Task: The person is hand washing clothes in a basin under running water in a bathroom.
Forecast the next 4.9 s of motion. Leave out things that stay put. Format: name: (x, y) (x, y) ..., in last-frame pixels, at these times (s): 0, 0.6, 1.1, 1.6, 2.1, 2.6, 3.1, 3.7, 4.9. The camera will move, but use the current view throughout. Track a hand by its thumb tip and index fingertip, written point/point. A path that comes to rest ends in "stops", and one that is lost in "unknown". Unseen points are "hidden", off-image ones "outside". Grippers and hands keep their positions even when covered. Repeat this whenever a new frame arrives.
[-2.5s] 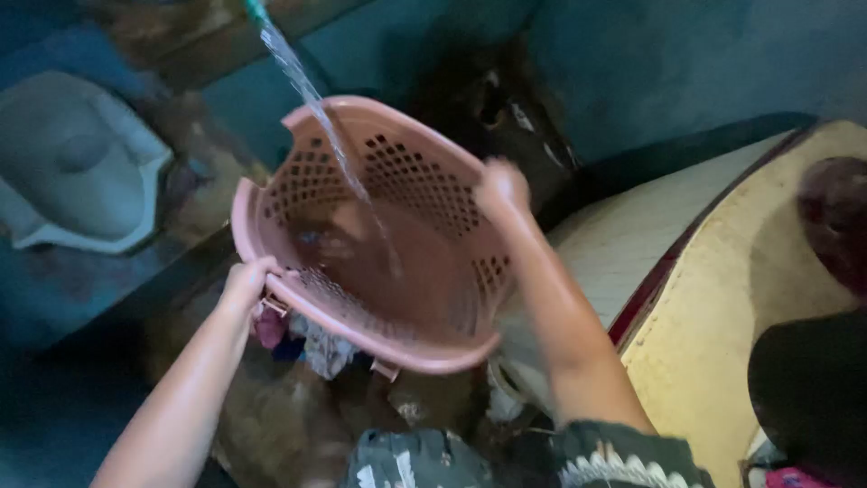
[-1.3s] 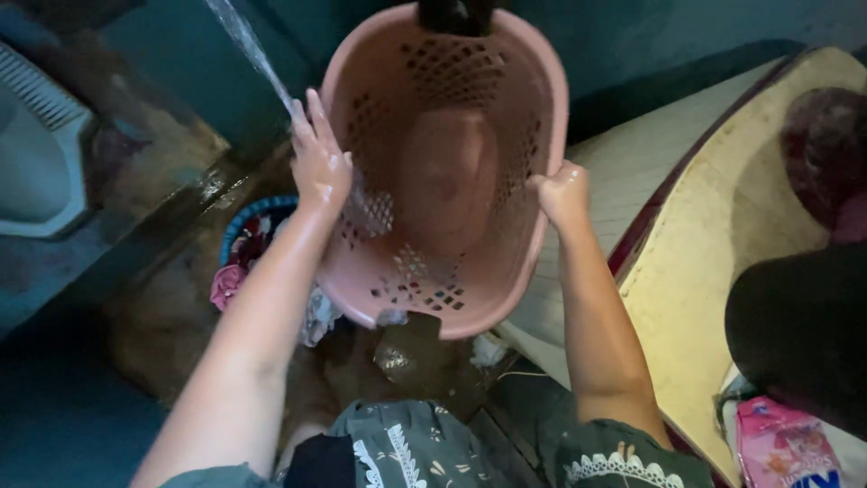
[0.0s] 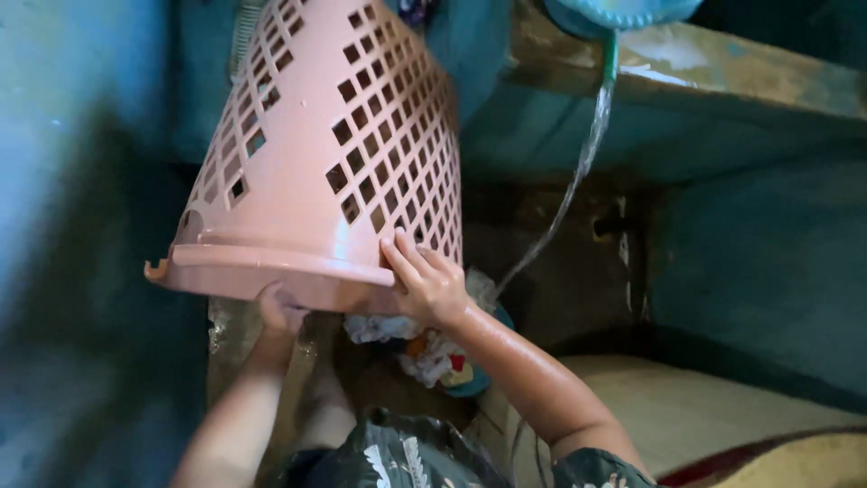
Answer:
pink plastic laundry basket: (325, 156) (317, 130) (300, 124) (180, 96) (316, 114) stops
small pale white garment: hidden (405, 334) (405, 334) (405, 334) (405, 334) (405, 334) (453, 268) (487, 304) (479, 320)
left hand: (279, 279)/(293, 263) (294, 239)/(305, 234) (242, 235)/(165, 207) (307, 207)/(290, 193) (399, 220)/(397, 180) (408, 291)/(415, 268) (394, 289)/(385, 254) (443, 329)/(450, 299) (435, 304)/(437, 299)
right hand: (396, 273)/(389, 240) (342, 229)/(318, 204) (407, 108)/(407, 80) (341, 65)/(342, 38) (419, 244)/(424, 229) (489, 280)/(491, 276) (419, 298)/(436, 281) (466, 324)/(481, 315) (436, 304)/(444, 294)

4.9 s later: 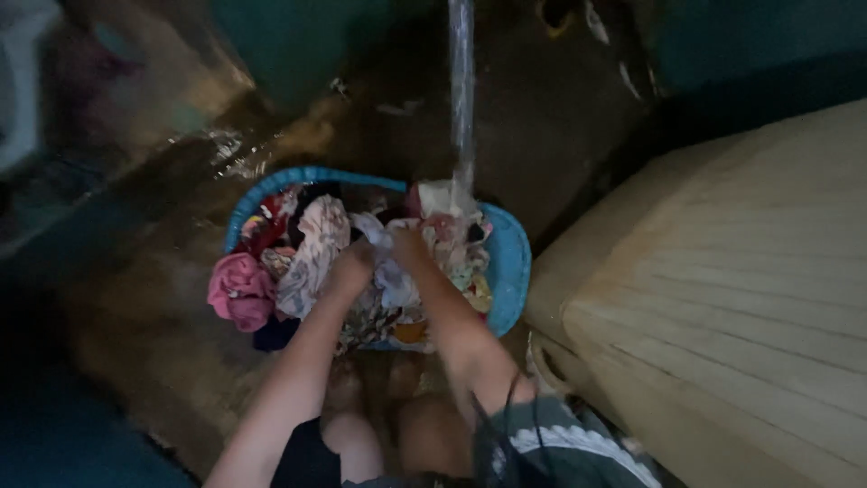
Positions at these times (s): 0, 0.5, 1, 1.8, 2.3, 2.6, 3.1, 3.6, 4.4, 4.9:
small pale white garment: (387, 260) (392, 192) (458, 79) outside outside (496, 16) outside (416, 34) (345, 45) outside
left hand: (372, 256)/(373, 247) (357, 182)/(399, 183) (429, 153)/(421, 164) (398, 129)/(409, 124) (374, 139)/(391, 135) (431, 155)/(435, 139) (414, 155)/(424, 145) (412, 118)/(417, 112) (362, 98)/(385, 103) (337, 87)/(395, 100)
right hand: (385, 250)/(386, 231) (406, 177)/(410, 177) (443, 169)/(443, 176) (412, 113)/(409, 140) (404, 89)/(420, 49) (447, 92)/(448, 111) (417, 99)/(430, 76) (405, 88)/(424, 100) (361, 129)/(376, 119) (346, 58)/(377, 27)

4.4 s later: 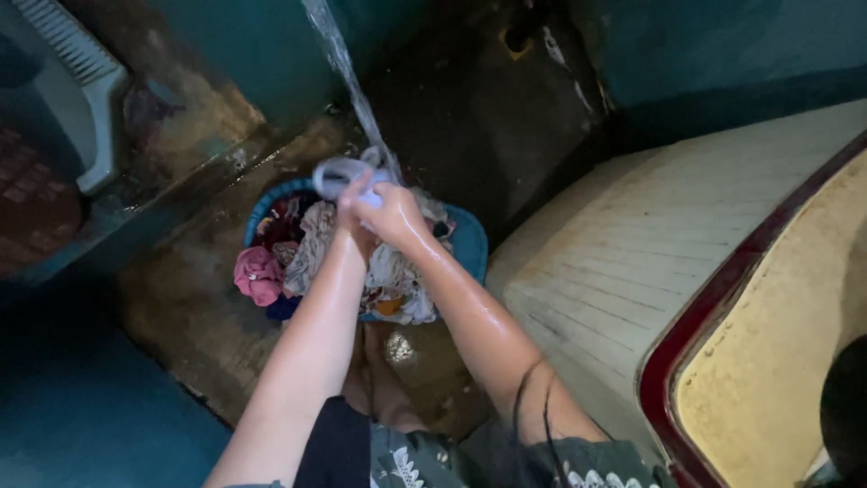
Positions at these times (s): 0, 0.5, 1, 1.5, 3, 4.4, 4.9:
pink plastic laundry basket: (37, 203) (37, 203) (37, 203) (37, 203) (84, 178) (111, 150) (111, 150)
blue oval basin of clothes: (366, 252) (366, 252) (366, 252) (366, 252) (366, 252) (375, 255) (389, 238)
small pale white garment: (352, 182) (369, 155) (408, 180) (337, 218) (60, 153) stops
left hand: (363, 173)/(380, 175) (345, 171)/(387, 174) (418, 168)/(413, 145) (295, 220)/(294, 195) (238, 234)/(222, 205) (311, 301)/(305, 315) (323, 262)/(290, 271)
right hand: (361, 200)/(372, 190) (352, 162)/(373, 139) (427, 151)/(401, 142) (340, 190)/(329, 197) (302, 186)/(313, 162) (422, 307)/(454, 322) (418, 317)/(431, 314)

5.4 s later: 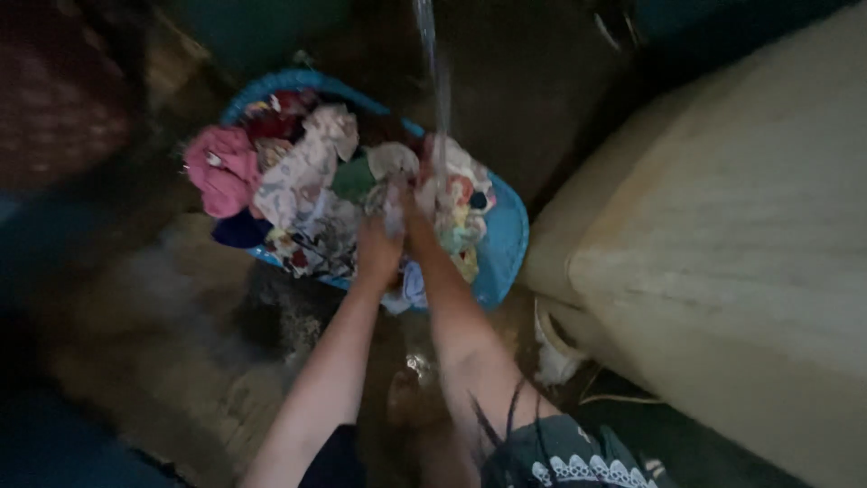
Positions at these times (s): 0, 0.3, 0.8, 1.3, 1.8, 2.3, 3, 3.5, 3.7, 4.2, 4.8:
navy and white garment: (393, 210) (426, 186) (368, 35) (392, 16) (358, 34) (378, 27) (409, 67) outside outside outside outside
left hand: (398, 231)/(378, 213) (372, 202)/(376, 213) (334, 70)/(385, 75) (397, 116)/(394, 97) (335, 94)/(320, 87) (364, 59)/(401, 63) (398, 116)/(389, 69) outside (345, 29)/(363, 29) (378, 45)/outside (389, 54)/(378, 35)
right hand: (416, 214)/(424, 195) (422, 195)/(448, 160) (374, 75)/(374, 70) (392, 40)/(410, 30) (385, 29)/(396, 31) (391, 35)/(389, 23) (390, 30)/(384, 46) outside outside/(381, 10) outside (392, 1)/(394, 42)

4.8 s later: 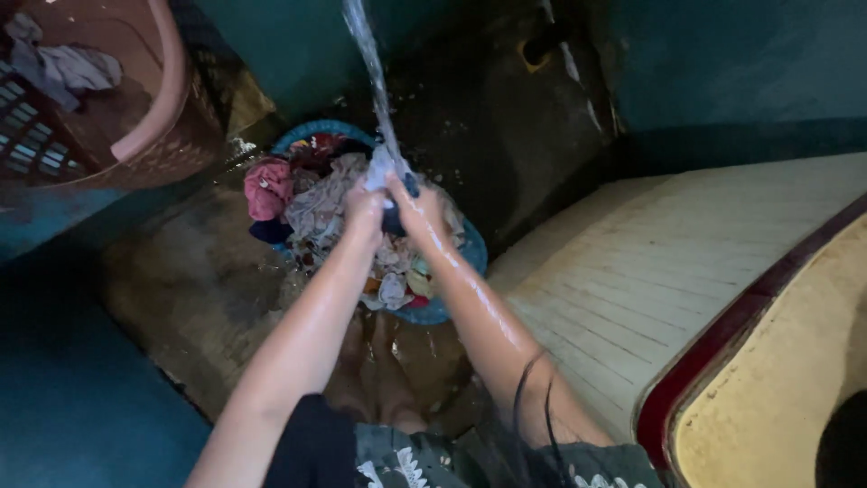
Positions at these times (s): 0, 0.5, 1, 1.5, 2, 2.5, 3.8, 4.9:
navy and white garment: (390, 187) (363, 170) (390, 185) (371, 164) (354, 194) (386, 171) (404, 183) (80, 90)
left hand: (387, 186)/(384, 169) (339, 163)/(376, 162) (391, 180)/(396, 181) (377, 193)/(376, 163) (355, 181)/(367, 189) (395, 193)/(381, 170) (383, 166)/(391, 162) outside
right hand: (390, 177)/(391, 182) (355, 191)/(371, 144) (399, 191)/(405, 190) (358, 155)/(370, 166) (360, 201)/(372, 187) (381, 166)/(404, 147) (395, 165)/(409, 154) (160, 59)/(143, 37)

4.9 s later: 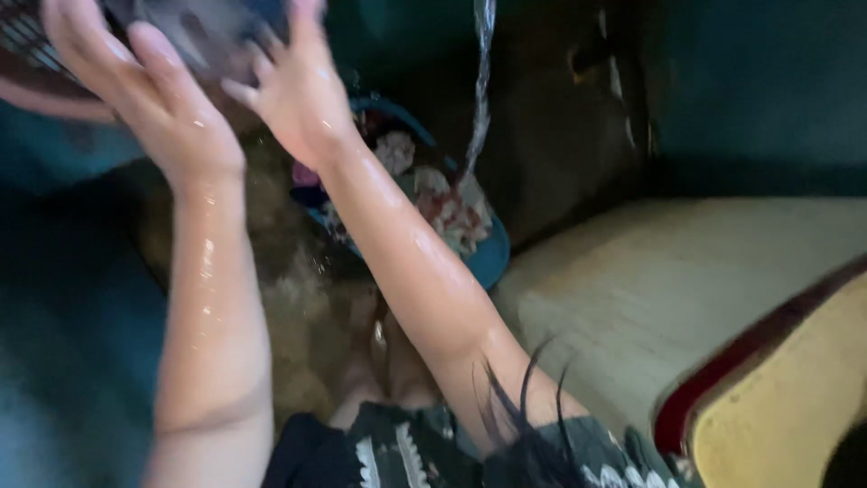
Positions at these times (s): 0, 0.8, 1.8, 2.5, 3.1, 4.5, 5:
coral and white patterned garment: (454, 210) (454, 210) (444, 177) (471, 205) (450, 170) (447, 171) (431, 175)
left hand: (165, 62)/(101, 9) (378, 223)/(372, 206) (424, 172)/(433, 160) (447, 176)/(460, 178) (454, 205)/(440, 171) (441, 186)/(444, 168) (442, 189)/(448, 182)
right hand: (317, 12)/outside (426, 226)/(430, 203) (464, 174)/(471, 165) (523, 217)/(519, 215) (447, 177)/(438, 179) (451, 162)/(467, 163) (433, 168)/(452, 176)

